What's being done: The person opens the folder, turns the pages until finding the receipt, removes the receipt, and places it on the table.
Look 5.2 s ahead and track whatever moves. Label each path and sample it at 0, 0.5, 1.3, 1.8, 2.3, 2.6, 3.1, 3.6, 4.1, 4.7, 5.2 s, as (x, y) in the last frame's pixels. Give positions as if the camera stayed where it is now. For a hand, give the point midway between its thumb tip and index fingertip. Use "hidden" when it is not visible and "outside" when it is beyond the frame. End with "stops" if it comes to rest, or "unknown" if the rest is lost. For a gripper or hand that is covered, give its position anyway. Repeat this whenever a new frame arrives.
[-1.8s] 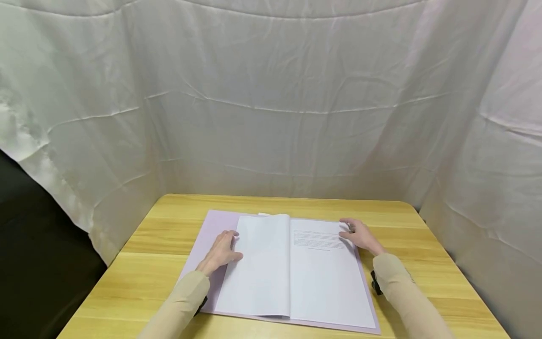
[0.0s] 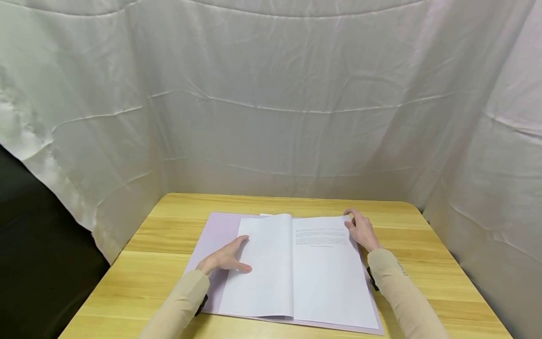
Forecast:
white page with a short paragraph: (329, 268) (329, 268) (330, 267) (330, 266) (330, 266) (329, 266) (326, 265) (320, 264) (311, 264) (308, 261) (301, 259)
right hand: (347, 218) (349, 219) (344, 223) (344, 228) (346, 229) (346, 230) (346, 229) (338, 223) (325, 225) (319, 227) (315, 230)

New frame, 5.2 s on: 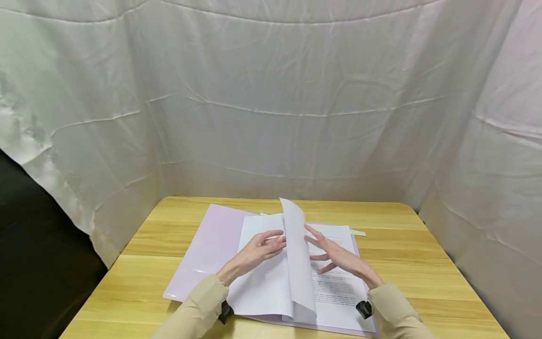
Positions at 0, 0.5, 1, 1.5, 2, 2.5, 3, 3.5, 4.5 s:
white page with a short paragraph: (299, 260) (292, 260) (282, 260) (268, 261) (259, 267) stops
white page full of printed text: (335, 282) (335, 282) (335, 282) (335, 282) (335, 282) (335, 282) (335, 282) (335, 282) (326, 262)
left hand: (284, 237) (281, 237) (272, 240) (252, 243) (235, 250) (239, 250) (240, 250) (248, 253) (255, 260)
right hand: (312, 231) (310, 233) (318, 238) (334, 259) (335, 255) (335, 247) (338, 236) (336, 227) (336, 224)

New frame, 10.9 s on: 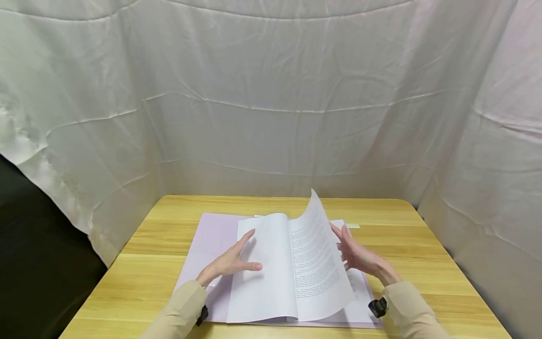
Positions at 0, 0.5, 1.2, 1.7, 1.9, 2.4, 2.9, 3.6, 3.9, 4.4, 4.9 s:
white page full of printed text: (318, 262) (311, 262) (304, 264) (300, 260) (291, 258) (284, 257) (275, 259) (264, 263) (260, 264) stops
left hand: (259, 247) (263, 241) (272, 235) (279, 234) (279, 233) (276, 236) (264, 237) (247, 240) (243, 241) (239, 243) (240, 246)
right hand: (336, 223) (326, 226) (318, 227) (314, 228) (313, 228) (312, 230) (317, 240) (321, 260) (321, 264) (321, 267) (327, 252)

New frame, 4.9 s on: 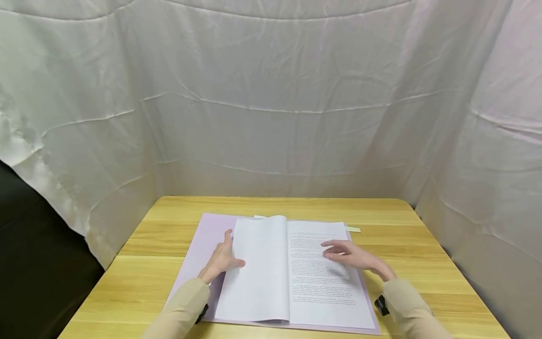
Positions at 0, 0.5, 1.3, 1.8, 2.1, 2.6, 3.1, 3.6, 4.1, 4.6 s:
white page full of printed text: (324, 273) (324, 273) (324, 273) (320, 268) (318, 269) (320, 268) (319, 270) (326, 275) (330, 282) hidden
left hand: (238, 246) (242, 247) (251, 253) (255, 256) (255, 257) (257, 256) (256, 254) (256, 253) (256, 250) (258, 245)
right hand: (326, 252) (334, 233) (334, 225) (341, 219) (339, 225) (337, 225) (336, 229) (335, 235) (336, 231) (334, 227)

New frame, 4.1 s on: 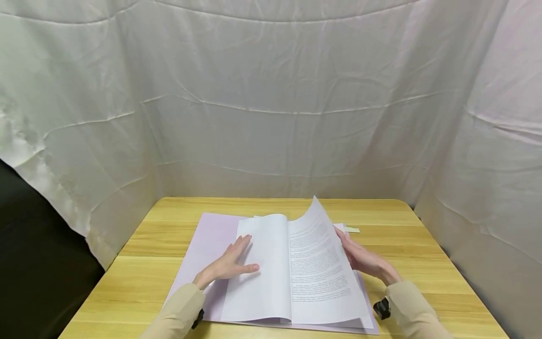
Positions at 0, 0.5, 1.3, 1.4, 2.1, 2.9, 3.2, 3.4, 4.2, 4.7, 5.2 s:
white page full of printed text: (321, 266) (317, 265) (308, 264) (307, 264) (298, 259) (291, 261) (289, 261) (286, 261) (265, 265) (257, 268) (256, 269)
left hand: (256, 250) (257, 246) (264, 237) (265, 237) (272, 235) (276, 235) (274, 236) (271, 237) (247, 240) (243, 247) (243, 251)
right hand: (335, 231) (333, 227) (322, 226) (320, 226) (311, 229) (308, 231) (307, 233) (307, 233) (319, 237) (324, 235) (333, 227)

